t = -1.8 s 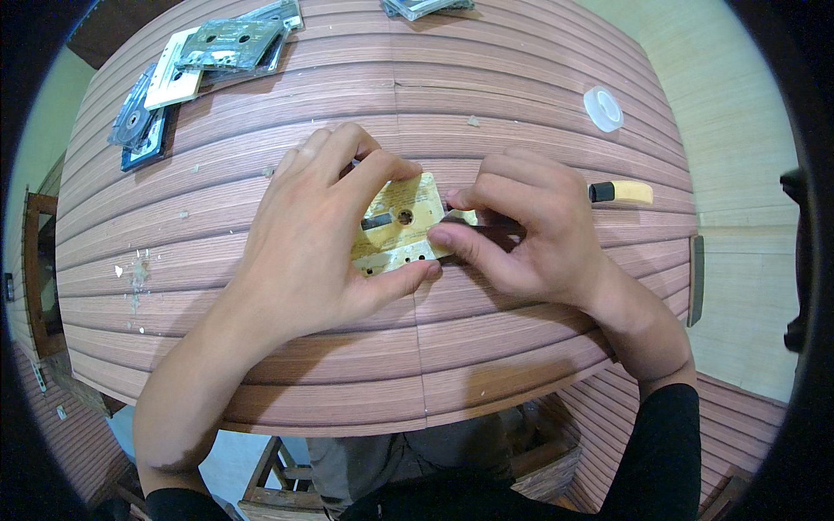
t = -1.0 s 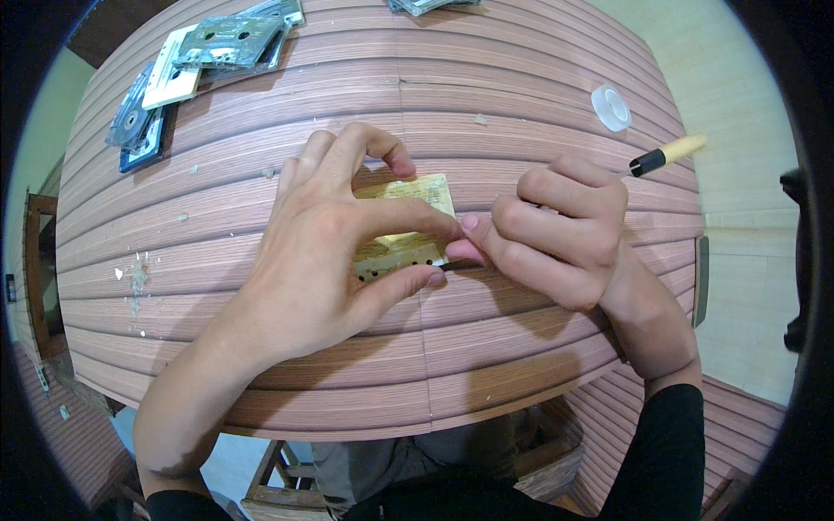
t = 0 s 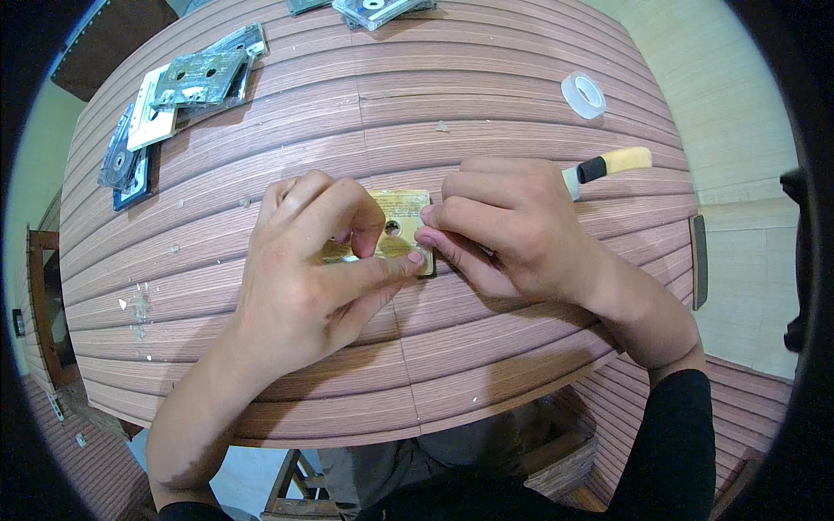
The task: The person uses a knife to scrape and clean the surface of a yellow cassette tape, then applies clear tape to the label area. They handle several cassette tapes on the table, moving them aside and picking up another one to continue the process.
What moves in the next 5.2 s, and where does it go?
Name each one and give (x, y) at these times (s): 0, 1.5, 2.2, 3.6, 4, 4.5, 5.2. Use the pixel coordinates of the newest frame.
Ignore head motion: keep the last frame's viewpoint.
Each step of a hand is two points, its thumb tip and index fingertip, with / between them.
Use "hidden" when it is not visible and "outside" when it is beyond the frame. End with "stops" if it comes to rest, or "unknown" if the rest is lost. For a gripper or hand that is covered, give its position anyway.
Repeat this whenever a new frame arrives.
yellow cassette tape: (391, 236) (403, 224) (383, 252) (379, 242) (367, 233) stops
knife with yellow and black handle: (579, 175) (582, 187) (562, 172) (587, 167) (583, 198) stops
left hand: (391, 287)/(405, 260) (393, 287)/(425, 268) (390, 285)/(375, 235) (404, 292)/(414, 223) (402, 256)/(386, 234) (243, 163)/(213, 184) (367, 281)/(354, 204)
right hand: (425, 239)/(441, 225) (430, 234)/(442, 221) (433, 252)/(458, 241) (444, 238)/(443, 212) (434, 235)/(417, 211) (440, 217)/(442, 206) (443, 202)/(443, 188)

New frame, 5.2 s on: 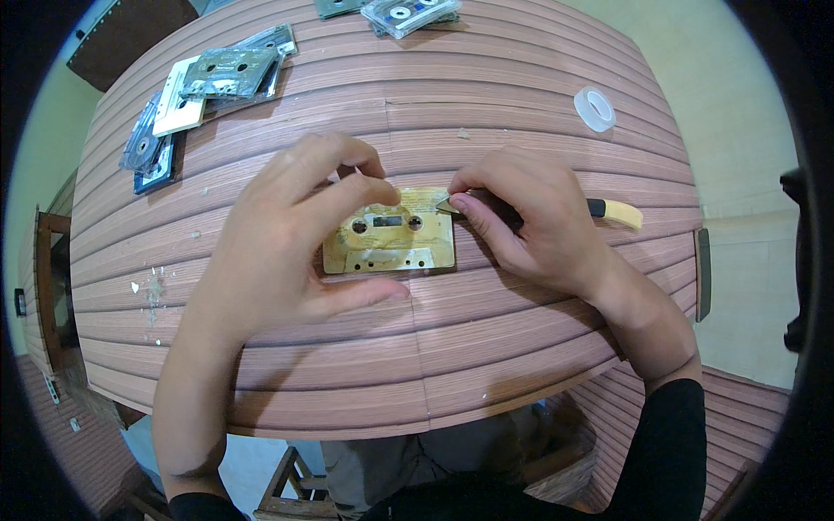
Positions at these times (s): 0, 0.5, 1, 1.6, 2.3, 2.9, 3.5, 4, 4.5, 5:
knife with yellow and black handle: (592, 207) (589, 201) (596, 194) (610, 201) (606, 197) (603, 205) (592, 192) (585, 167) (589, 173) (586, 179)
left hand: (385, 276)/(377, 201) (388, 244)/(395, 209) (407, 285)/(407, 181) (409, 290)/(412, 157) (408, 282)/(410, 174) (412, 266)/(403, 233) (392, 251)/(377, 188) (412, 282)/(418, 156) (413, 274)/(404, 149) (412, 276)/(393, 163)
right hand: (460, 205)/(461, 192) (454, 218)/(453, 201) (459, 208)/(457, 188) (466, 233)/(465, 213) (466, 233)/(472, 221) (453, 245)/(451, 222) (457, 225)/(454, 210) (465, 235)/(452, 217) (472, 254)/(476, 241) (471, 270)/(472, 253)

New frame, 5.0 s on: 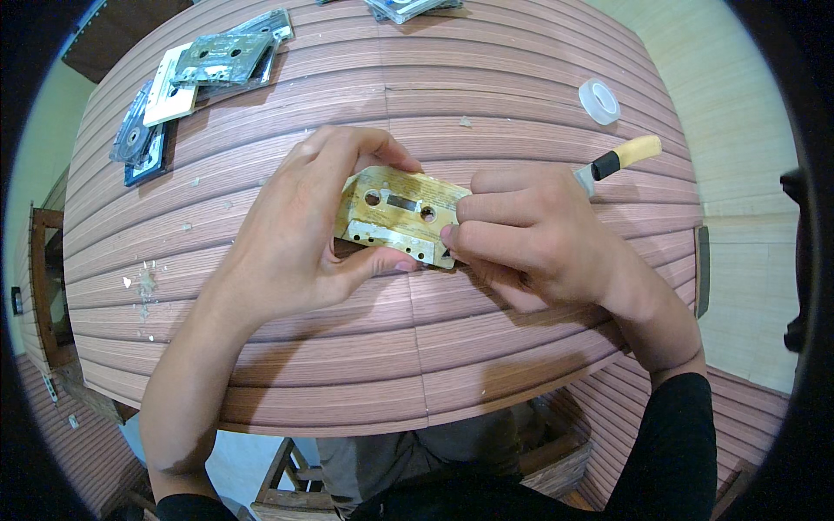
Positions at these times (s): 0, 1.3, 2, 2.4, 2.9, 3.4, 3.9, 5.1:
knife with yellow and black handle: (592, 172) (596, 177) (604, 171) (607, 173) (620, 183) (610, 193) (596, 199) (593, 191)
left hand: (411, 268)/(392, 151) (420, 272)/(416, 212) (295, 198)/(289, 200) (388, 270)/(400, 146) (397, 269)/(390, 124) (400, 272)/(383, 127) (398, 266)/(377, 149) (398, 266)/(377, 162)
right hand: (471, 262)/(473, 245) (456, 233)/(455, 210) (471, 235)/(476, 216) (470, 242)/(477, 219) (478, 243)/(478, 224) (468, 247)/(472, 231) (462, 251)/(462, 233) (443, 271)/(480, 250)

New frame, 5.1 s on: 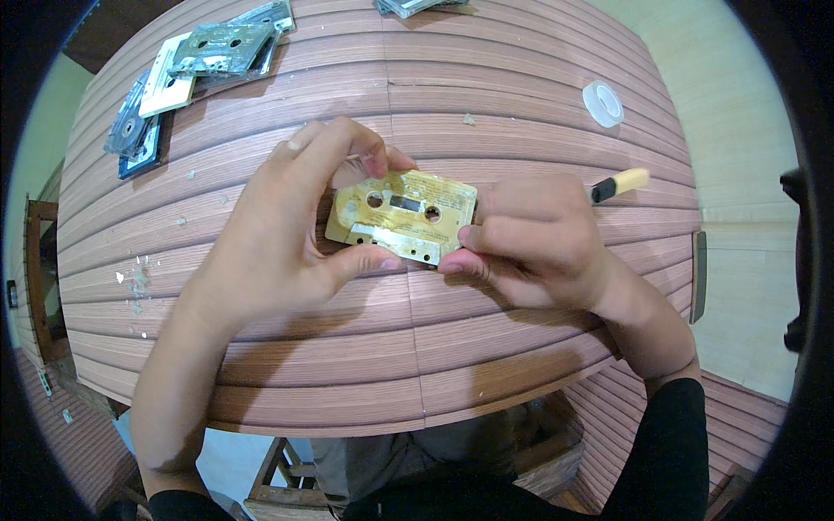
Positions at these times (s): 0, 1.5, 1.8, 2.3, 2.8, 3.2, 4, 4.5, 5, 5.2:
yellow cassette tape: (403, 215) (401, 195) stops
knife with yellow and black handle: (597, 194) (627, 214) (663, 188) (601, 161) (604, 142) (604, 139) (595, 152) (598, 154) (608, 142) (604, 129)
left hand: (398, 265)/(379, 158) (400, 248)/(358, 175) (394, 233)/(362, 163) (389, 246)/(377, 152) (392, 251)/(373, 150) (398, 245)/(379, 150) (393, 234)/(364, 153) (388, 237)/(360, 158) stops
right hand: (443, 271)/(481, 250) (457, 319)/(497, 319) (469, 267)/(508, 256) (477, 202)/(478, 190) (480, 200)/(481, 181) (477, 205)/(485, 188) (466, 230)/(472, 208) (454, 260)/(473, 232) (472, 257)/(479, 210) (480, 213)/(480, 183)

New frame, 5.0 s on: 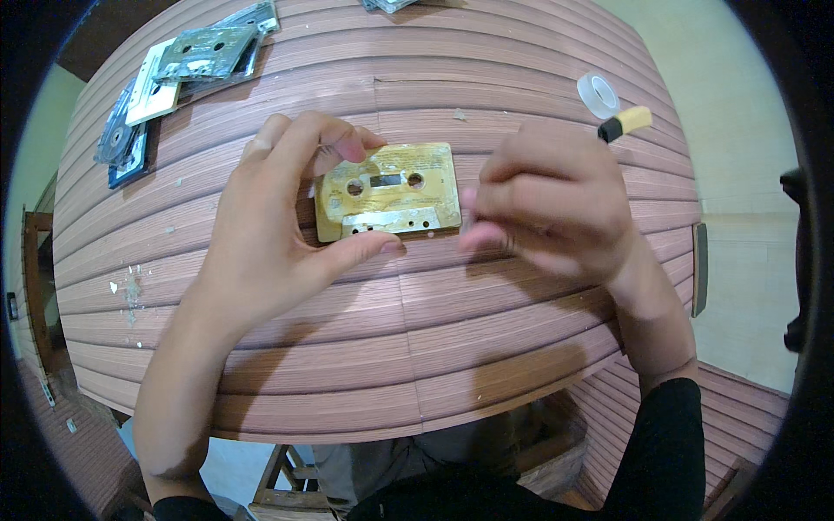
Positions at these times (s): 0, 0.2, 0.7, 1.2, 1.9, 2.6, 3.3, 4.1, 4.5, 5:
knife with yellow and black handle: (605, 133) (600, 120) (598, 127) (608, 142) (617, 150) (613, 152) (622, 217) (601, 152) (601, 130) (597, 128)
left hand: (378, 238)/(343, 155) (378, 243)/(346, 157) (381, 244)/(347, 156) (377, 237)/(343, 155) (377, 239)/(348, 152) (389, 261)/(361, 156) (358, 192)/(347, 202) (256, 196)/(248, 193) (323, 215)/(312, 140) (362, 251)/(363, 115)
right hand: (465, 257)/(471, 208) (472, 211)/(472, 180) (475, 201)/(476, 185) (471, 216)/(464, 204) (449, 246)/(464, 218) (456, 262)/(461, 226) (454, 202)/(450, 157) (458, 177)/(462, 154) (453, 168)/(469, 149) (447, 206)/(463, 185)

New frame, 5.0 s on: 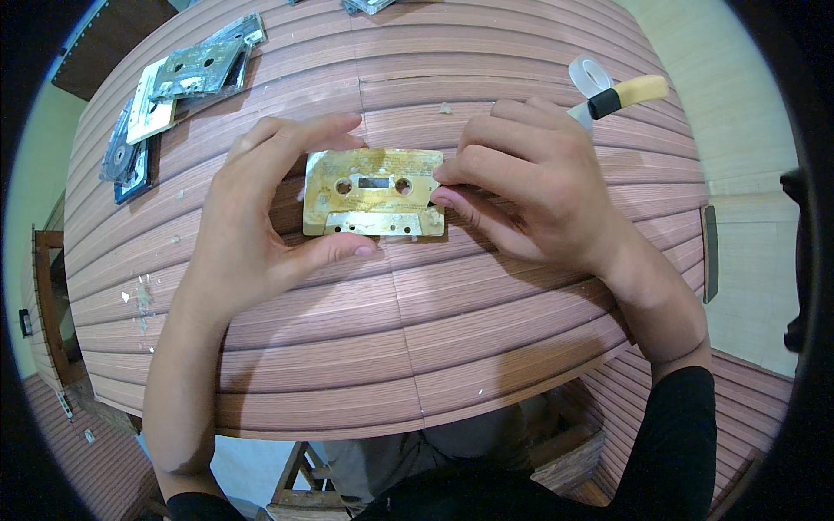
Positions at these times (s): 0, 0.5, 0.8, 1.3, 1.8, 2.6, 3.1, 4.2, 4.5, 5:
yellow cassette tape: (374, 193) (376, 194) (379, 196) (378, 196) (384, 207) (383, 202) (383, 202) (361, 207) (369, 201) (375, 202)
knife with yellow and black handle: (586, 111) (580, 113) (582, 117) (564, 125) (580, 139) (578, 160) (621, 196) (590, 138) (589, 133) (596, 155)
left hand: (360, 250)/(350, 118) (368, 240)/(339, 121) (368, 241)/(338, 125) (365, 244)/(338, 130) (369, 253)/(347, 141) (379, 289)/(360, 191) (358, 220)/(341, 220) (374, 258)/(370, 146) (391, 248)/(379, 149) (398, 244)/(375, 148)
right hand: (439, 201)/(452, 179) (435, 216)/(455, 201) (437, 224)/(452, 210) (429, 252)/(448, 216) (428, 271)/(453, 246) (425, 237)/(419, 204) (451, 172)/(436, 143) (442, 172)/(440, 145) (435, 177)/(437, 154) (443, 207)/(454, 192)

